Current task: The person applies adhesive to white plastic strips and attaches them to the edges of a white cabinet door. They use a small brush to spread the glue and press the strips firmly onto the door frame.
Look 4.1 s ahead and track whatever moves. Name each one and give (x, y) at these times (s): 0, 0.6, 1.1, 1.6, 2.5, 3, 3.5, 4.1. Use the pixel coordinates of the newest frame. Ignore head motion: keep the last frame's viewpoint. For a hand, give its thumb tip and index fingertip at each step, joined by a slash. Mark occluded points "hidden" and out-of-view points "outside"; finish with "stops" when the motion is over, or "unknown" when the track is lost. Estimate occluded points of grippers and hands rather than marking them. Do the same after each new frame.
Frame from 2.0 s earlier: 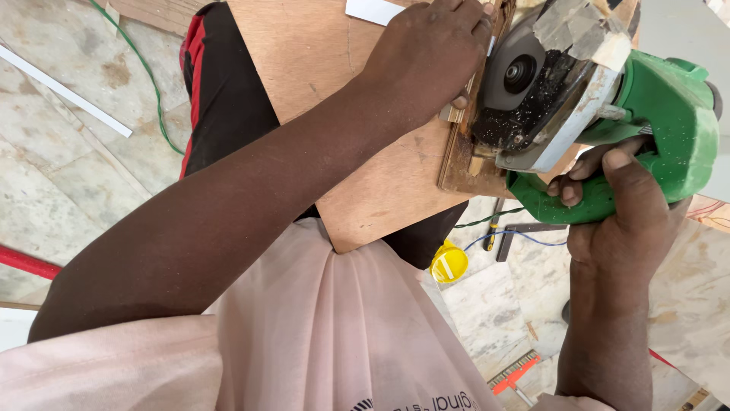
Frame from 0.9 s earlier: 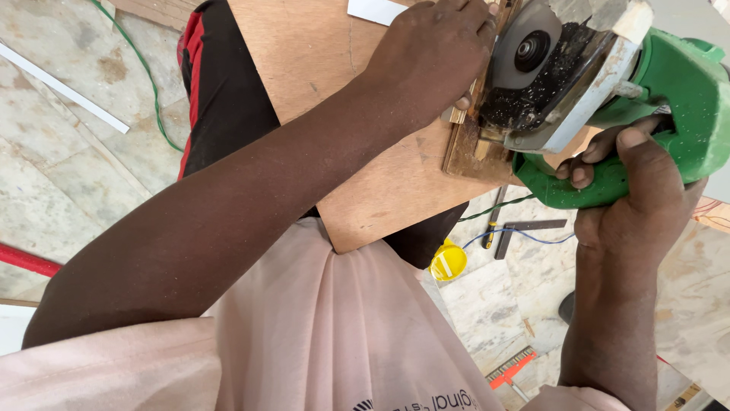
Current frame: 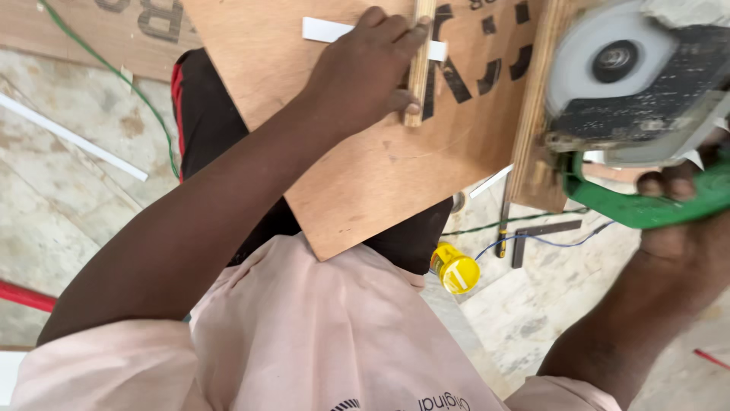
green circular saw: (633, 112) (546, 232) (493, 216) (484, 213) (481, 200) (481, 208) (489, 202) (520, 205)
small plywood block with white face: (420, 63) (430, 67) (422, 26) (446, 29) outside (401, 28) outside (380, 48)
white edge-banding strip: (336, 32) outside (393, 21) (406, 21) (399, 15) (399, 15) (399, 15) (444, 58)
left hand: (412, 112)/(423, 23) (405, 119)/(442, 29) (361, 93)/(413, 51) (386, 73)/(439, 50) (248, 10)/outside (364, 22)/(398, 1) (393, 20)/outside (397, 93)/(389, 74)
right hand: outside/(716, 146) (578, 286)/(569, 272) (479, 255)/(480, 251) (455, 242)/(446, 230) (449, 228)/(449, 216) (450, 230)/(447, 219) (461, 219)/(457, 208) (463, 215)/(460, 220)

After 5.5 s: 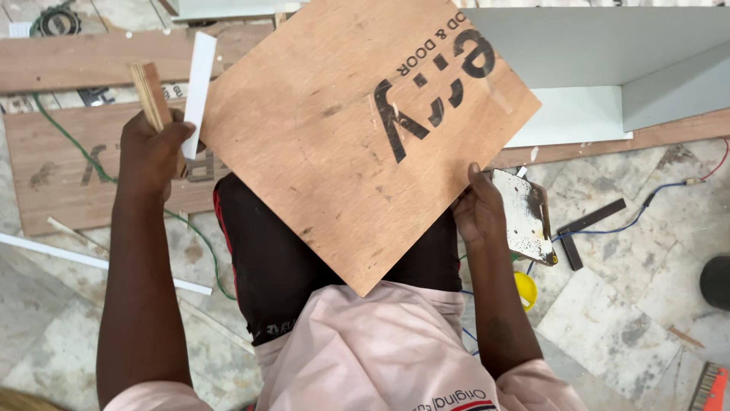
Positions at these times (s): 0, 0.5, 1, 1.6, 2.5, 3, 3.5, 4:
square plywood board with black lettering: (371, 131) (300, 103) (147, 179) (189, 112) (129, 114) stops
small plywood block with white face: (155, 105) (16, 178) (43, 338) (123, 198) (104, 132) (148, 112) (163, 178) (163, 178)
white edge-banding strip: (198, 94) (42, 134) (29, 300) (130, 173) (161, 101) (201, 67) (229, 94) (279, 85)
left hand: (187, 128)/(188, 125) (67, 170)/(61, 156) (52, 317)/(55, 313) (138, 187)/(136, 187) (142, 133)/(161, 123) (177, 123)/(166, 128) (152, 50)/(170, 43) (250, 124)/(247, 114)
right hand: (475, 166)/(465, 159) (444, 78)/(446, 45) (182, 94)/(188, 94) (246, 119)/(256, 107) (143, 111)/(157, 109) (198, 81)/(212, 79) (235, 88)/(242, 87) (281, 48)/(299, 32)

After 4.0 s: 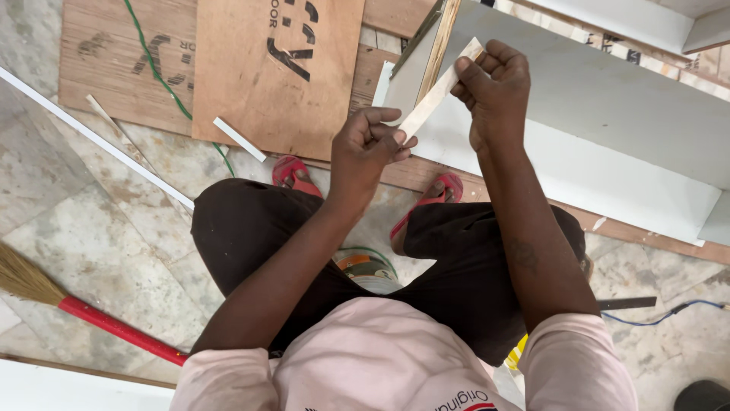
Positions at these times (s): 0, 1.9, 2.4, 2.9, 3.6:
white edge-banding strip: (437, 94) (428, 128) (434, 131) (431, 106) (437, 88)
left hand: (398, 133)/(395, 117) (414, 144)/(406, 126) (426, 148)/(425, 113) (410, 152)/(428, 102) (419, 162)/(432, 115)

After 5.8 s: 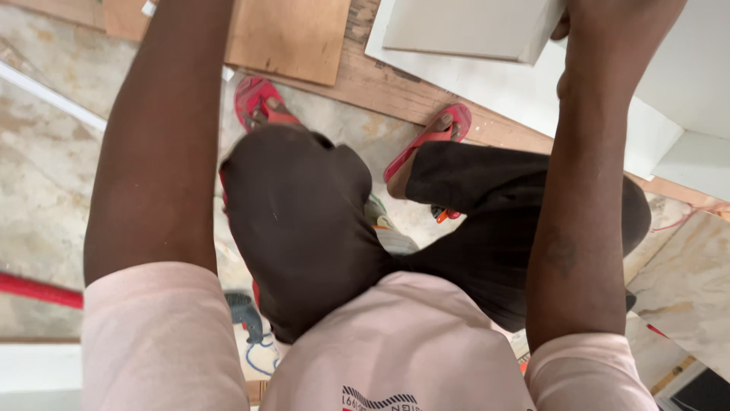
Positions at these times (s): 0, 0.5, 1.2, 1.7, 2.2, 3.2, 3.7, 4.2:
white edge-banding strip: (543, 32) (596, 28) (607, 14) outside outside (534, 29) (537, 17) (541, 5)

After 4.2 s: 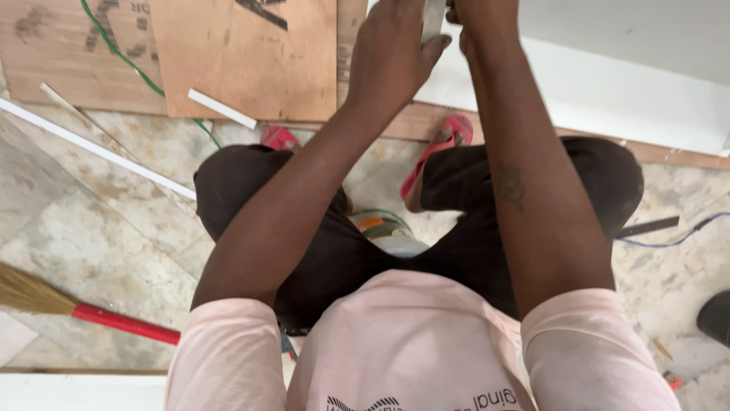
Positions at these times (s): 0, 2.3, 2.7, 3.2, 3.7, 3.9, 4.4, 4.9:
white edge-banding strip: (433, 18) outside outside outside (476, 10) (491, 51) (568, 193) (644, 179)
left hand: (447, 39)/outside (451, 39)/outside (443, 34)/(426, 1) (445, 30)/outside (420, 34)/(435, 3) (457, 97)/(494, 69) (572, 185)/(565, 176) (668, 167)/(616, 167)
right hand: outside outside outside outside outside/(458, 18) outside (655, 168)/(633, 154) (644, 207)/(670, 170)

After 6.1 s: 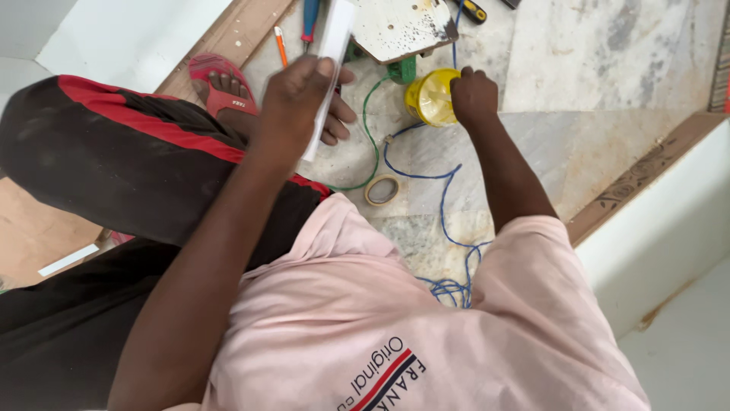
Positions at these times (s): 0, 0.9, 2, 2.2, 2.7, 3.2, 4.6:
white edge-banding strip: (330, 71) (347, 60) (213, 37) outside outside outside outside
narrow white glue spreader: (443, 98) (462, 92) outside outside outside outside outside
left hand: (325, 69)/(342, 73) (341, 82)/(356, 76) (193, 53)/(232, 4) outside outside outside outside
right hand: (460, 85)/(462, 86) (486, 92)/(486, 91) (528, 22)/(526, 16) outside outside outside (18, 71)/(5, 60)

